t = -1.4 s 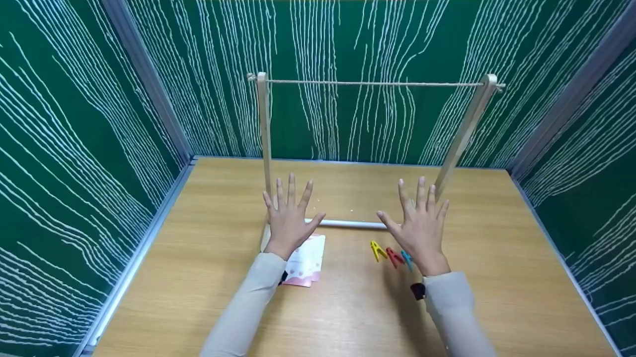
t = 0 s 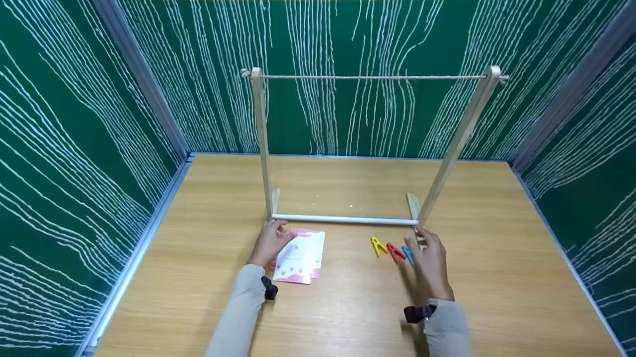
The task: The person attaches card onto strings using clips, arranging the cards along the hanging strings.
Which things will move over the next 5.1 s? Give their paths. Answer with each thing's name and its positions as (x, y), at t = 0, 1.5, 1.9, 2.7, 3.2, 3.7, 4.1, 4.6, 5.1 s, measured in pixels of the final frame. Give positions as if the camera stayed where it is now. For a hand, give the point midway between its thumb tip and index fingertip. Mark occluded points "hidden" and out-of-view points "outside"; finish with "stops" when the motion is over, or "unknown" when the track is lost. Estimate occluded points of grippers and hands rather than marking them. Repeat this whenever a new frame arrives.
white and pink strawberry card: (297, 256) (300, 258) (301, 257) (304, 258) (308, 258) (334, 244) (351, 228) (370, 205) (389, 184)
blue clothespin: (407, 254) (410, 254) (409, 254) (414, 253) (419, 248) (419, 233) (418, 219) (423, 193) (430, 162)
left hand: (305, 226) (303, 241) (302, 236) (307, 238) (315, 230) (336, 218) (350, 204) (367, 184) (386, 162)
right hand: (425, 229) (424, 256) (423, 256) (431, 250) (437, 240) (436, 226) (436, 214) (443, 186) (451, 156)

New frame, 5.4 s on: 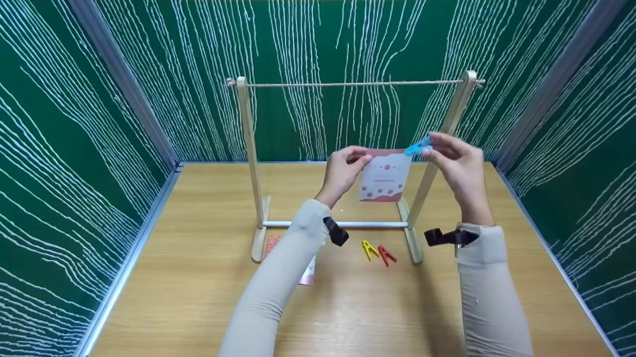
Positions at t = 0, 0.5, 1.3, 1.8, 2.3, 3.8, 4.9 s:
white and pink strawberry card: (385, 176) (396, 153) (407, 125) (408, 116) (406, 116) (409, 121) (414, 116)
blue clothespin: (418, 147) (428, 119) (440, 89) (444, 78) (438, 76) (427, 89) (430, 79)
left hand: (383, 152) (392, 128) (402, 99) (404, 91) (403, 91) (409, 98) (386, 97)
right hand: (439, 141) (452, 112) (466, 82) (471, 69) (464, 66) (445, 76) (458, 86)

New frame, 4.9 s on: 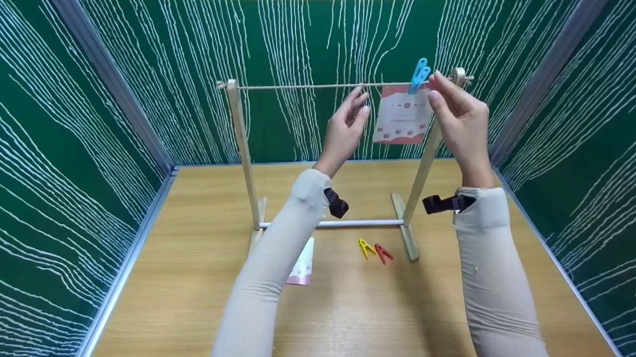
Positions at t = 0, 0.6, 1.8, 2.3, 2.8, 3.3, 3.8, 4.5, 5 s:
white and pink strawberry card: (302, 263) (302, 263) (302, 263) (302, 263) (302, 263) (302, 263) (302, 263) (283, 262) (282, 261)
left hand: (377, 95) (345, 121) (305, 193) (300, 216) (296, 229) (296, 235) (297, 237) stops
right hand: (447, 82) (440, 117) (413, 189) (406, 213) (402, 229) (400, 240) (397, 247) (394, 251) (394, 252)

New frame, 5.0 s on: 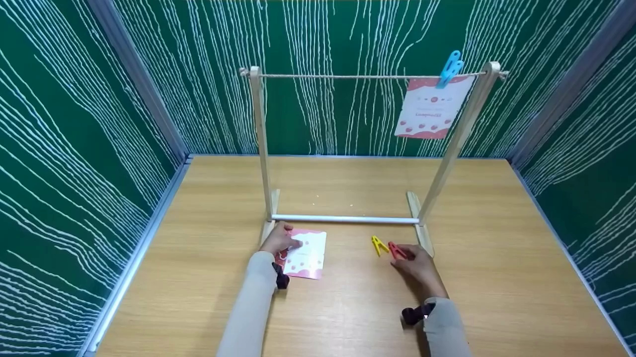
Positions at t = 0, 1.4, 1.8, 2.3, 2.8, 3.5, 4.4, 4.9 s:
right hand: (407, 251) (408, 253) (408, 253) (408, 252) (409, 253) (411, 248) (418, 242) (417, 236)

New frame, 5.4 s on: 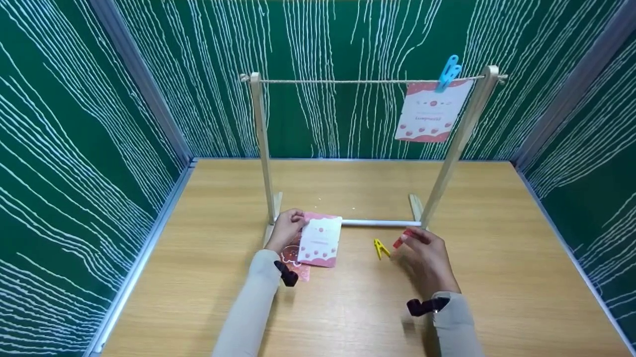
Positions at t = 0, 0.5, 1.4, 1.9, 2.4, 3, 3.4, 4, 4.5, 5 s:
white and pink strawberry card: (320, 240) (329, 223) (343, 201) (348, 189) (355, 172) (363, 147) (365, 135) (366, 123) (370, 116) (370, 113)
red clothespin: (401, 239) (402, 223) (399, 196) (398, 175) (396, 150) (398, 117) (397, 100) (399, 81) (394, 70) (386, 73)
left hand: (320, 217) (329, 203) (341, 180) (346, 168) (353, 150) (358, 126) (360, 112) (361, 98) (365, 89) (366, 87)
right hand: (418, 230) (418, 215) (415, 187) (416, 166) (414, 141) (418, 106) (420, 89) (422, 67) (417, 56) (406, 57)

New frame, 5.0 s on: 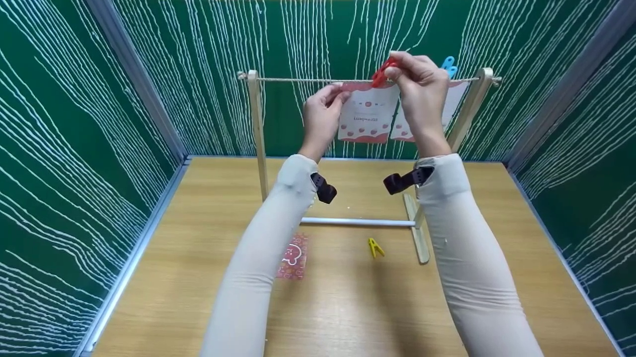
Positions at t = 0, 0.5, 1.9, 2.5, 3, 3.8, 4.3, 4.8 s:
left hand: (363, 87) (363, 88) (359, 93) (340, 108) (323, 130) (300, 178) (295, 205) (291, 222)
right hand: (403, 58) (397, 60) (396, 66) (410, 85) (411, 119) (403, 172) (399, 197) (396, 217)

